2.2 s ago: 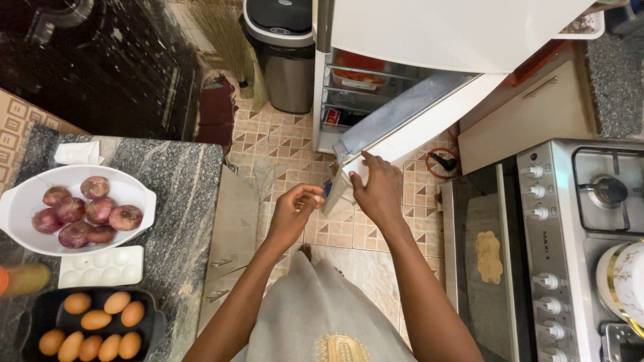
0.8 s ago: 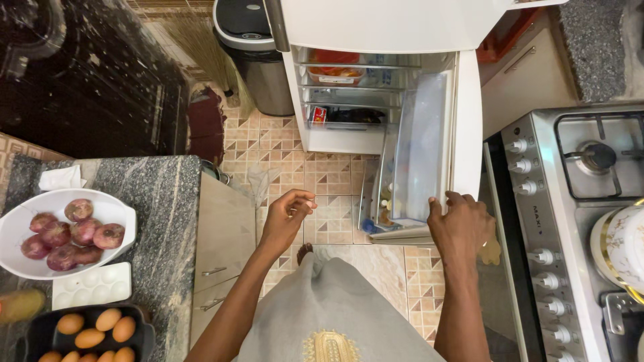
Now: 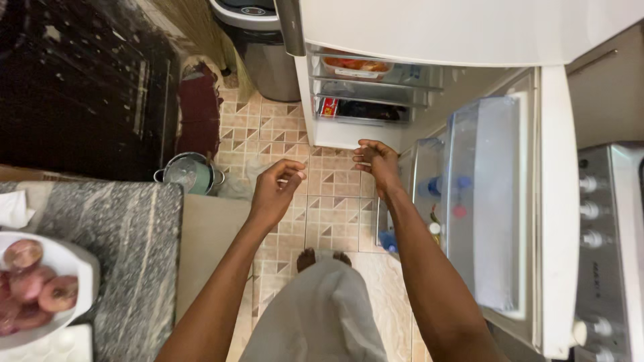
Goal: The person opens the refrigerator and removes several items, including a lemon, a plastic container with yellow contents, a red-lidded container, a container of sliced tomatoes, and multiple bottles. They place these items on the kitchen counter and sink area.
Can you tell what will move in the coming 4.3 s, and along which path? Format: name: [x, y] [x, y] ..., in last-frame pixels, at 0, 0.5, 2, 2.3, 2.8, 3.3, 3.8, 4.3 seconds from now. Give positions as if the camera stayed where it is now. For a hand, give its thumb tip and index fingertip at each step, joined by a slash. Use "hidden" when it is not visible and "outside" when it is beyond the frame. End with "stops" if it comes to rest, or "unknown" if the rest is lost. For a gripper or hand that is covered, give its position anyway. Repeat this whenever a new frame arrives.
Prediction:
small red-lidded container: [347, 54] [347, 54] [359, 76] [368, 96] [380, 104] [432, 90] [629, 146] outside
left hand: [303, 175]/[303, 170] [311, 126]/[311, 122] [310, 144]/[310, 142] [305, 141]/[306, 138] [324, 139]/[320, 132] [338, 120]/[335, 114] [437, 149]/[426, 138] [598, 232]/[559, 212]
right hand: [365, 148]/[361, 142] [355, 67]/[350, 70] [357, 96]/[351, 100] [365, 121]/[359, 124] [367, 146]/[358, 150] [407, 151]/[393, 154] [510, 192]/[488, 193] [616, 274]/[592, 269]

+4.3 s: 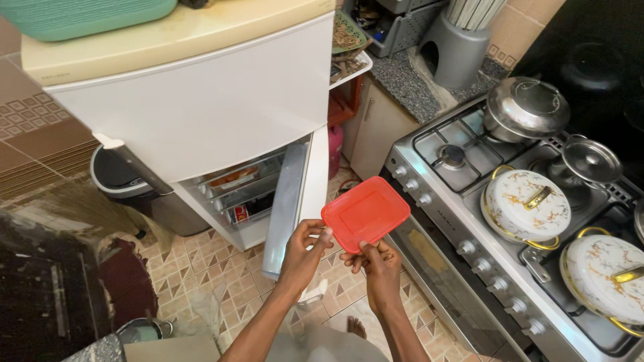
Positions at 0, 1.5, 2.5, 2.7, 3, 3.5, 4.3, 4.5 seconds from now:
small red-lidded container: [365, 213] [438, 107] [415, 52] [416, 51] [415, 57] [407, 61] stops
left hand: [331, 230]/[327, 226] [427, 93]/[416, 95] [409, 75]/[402, 75] [407, 73]/[400, 74] [408, 73]/[400, 75] [407, 81]/[400, 79] [391, 93]/[386, 92] [367, 109]/[361, 109]
right hand: [364, 242]/[354, 246] [463, 98]/[459, 97] [427, 39]/[430, 43] [433, 39]/[431, 43] [436, 47]/[433, 47] [429, 52]/[424, 52] [420, 77]/[416, 74] [405, 85]/[402, 82]

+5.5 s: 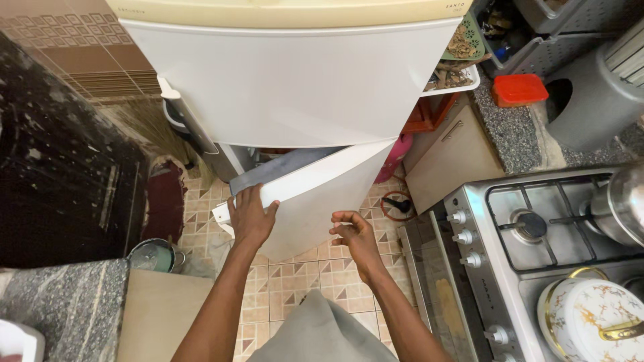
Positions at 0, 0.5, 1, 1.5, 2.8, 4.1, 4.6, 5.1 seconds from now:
white lower refrigerator door: [307, 191] [327, 201] [357, 221] stops
clear tub of bagged orange food: hidden [278, 150] [278, 150] [278, 150] [278, 150] [280, 143] [282, 172] [261, 223]
left hand: [277, 204]/[259, 184] [292, 264]/[279, 241] [254, 309]/[251, 292] [207, 299]/[207, 284] [231, 233]/[233, 227] [254, 261]/[252, 255] [256, 249]/[252, 237] [237, 240]/[237, 242]
right hand: [337, 227]/[333, 218] [348, 264]/[343, 255] [310, 294]/[305, 286] [271, 254]/[270, 245] [298, 190]/[296, 188] [314, 149]/[312, 154] [320, 188]/[317, 192] [304, 248]/[301, 253]

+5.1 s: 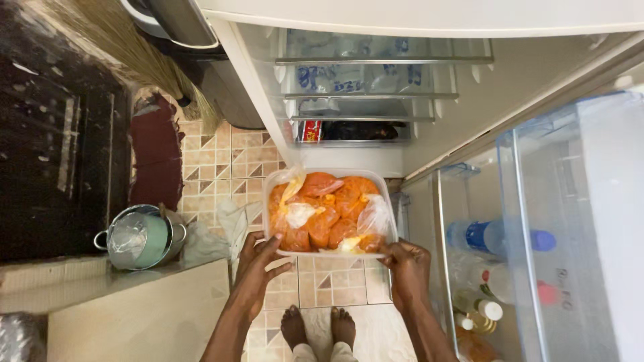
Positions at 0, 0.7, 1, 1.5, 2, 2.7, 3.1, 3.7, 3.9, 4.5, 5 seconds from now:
clear tub of bagged orange food: [328, 212] [307, 200] [259, 186] [242, 175] [458, 137] outside outside outside outside outside outside
left hand: [279, 237]/[275, 235] [221, 269]/[212, 250] [135, 293]/[127, 271] outside [313, 293]/[285, 236] outside outside outside outside outside outside
right hand: [389, 248]/[386, 258] [400, 250]/[398, 263] [387, 246]/[381, 262] [426, 266]/[415, 293] outside outside outside outside outside outside outside

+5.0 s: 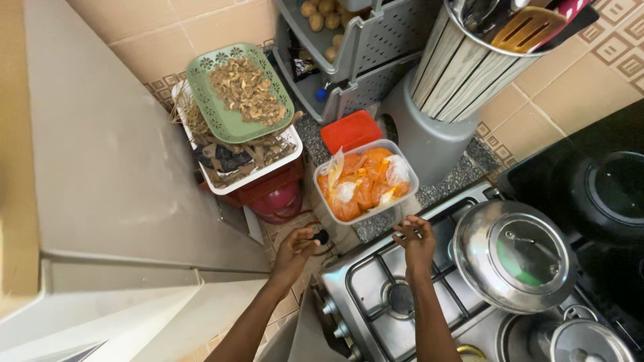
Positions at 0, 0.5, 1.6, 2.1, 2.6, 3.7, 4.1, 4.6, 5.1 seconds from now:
white lower refrigerator door: [151, 322] [151, 322] outside outside outside outside outside outside [128, 354]
left hand: [318, 241]/[314, 229] [242, 291]/[243, 275] outside outside outside outside outside outside [70, 350]/[72, 341]
right hand: [404, 223]/[407, 218] [331, 258]/[335, 247] outside outside outside outside outside outside [128, 336]/[128, 323]

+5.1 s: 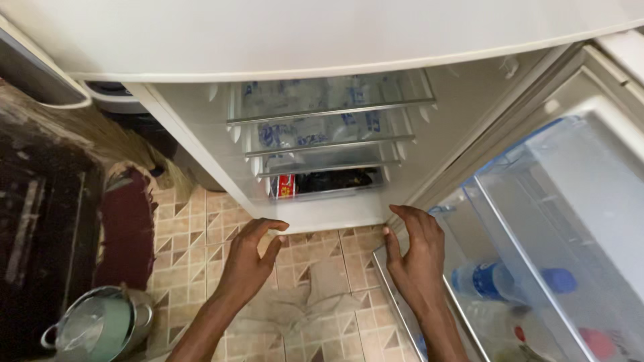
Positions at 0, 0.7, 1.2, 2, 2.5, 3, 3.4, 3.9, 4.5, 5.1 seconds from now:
white lower refrigerator door: [543, 231] [488, 240] [561, 290] [554, 293] [553, 291] [575, 334] [593, 346] [606, 316] [619, 325] [613, 330]
water bottle with blue cap and blue label: [498, 281] [498, 281] [498, 281] [498, 281] [498, 281] [498, 281] [498, 281] [549, 299] [528, 288] [473, 305]
left hand: [280, 240]/[281, 227] [263, 182]/[269, 174] [270, 182]/[273, 173] [278, 184]/[280, 175] [274, 186]/[278, 179] [278, 196]/[281, 185] [366, 256]/[373, 242] [540, 302]/[538, 256] [537, 286]/[527, 252] [497, 292]/[476, 249]
right hand: [389, 234]/[394, 211] [387, 228]/[397, 213] [400, 230]/[411, 216] [406, 229]/[422, 217] [407, 226]/[424, 214] [415, 233]/[424, 223] [510, 308]/[516, 303] [497, 303]/[508, 299] [494, 299]/[502, 297] [489, 298]/[496, 300]

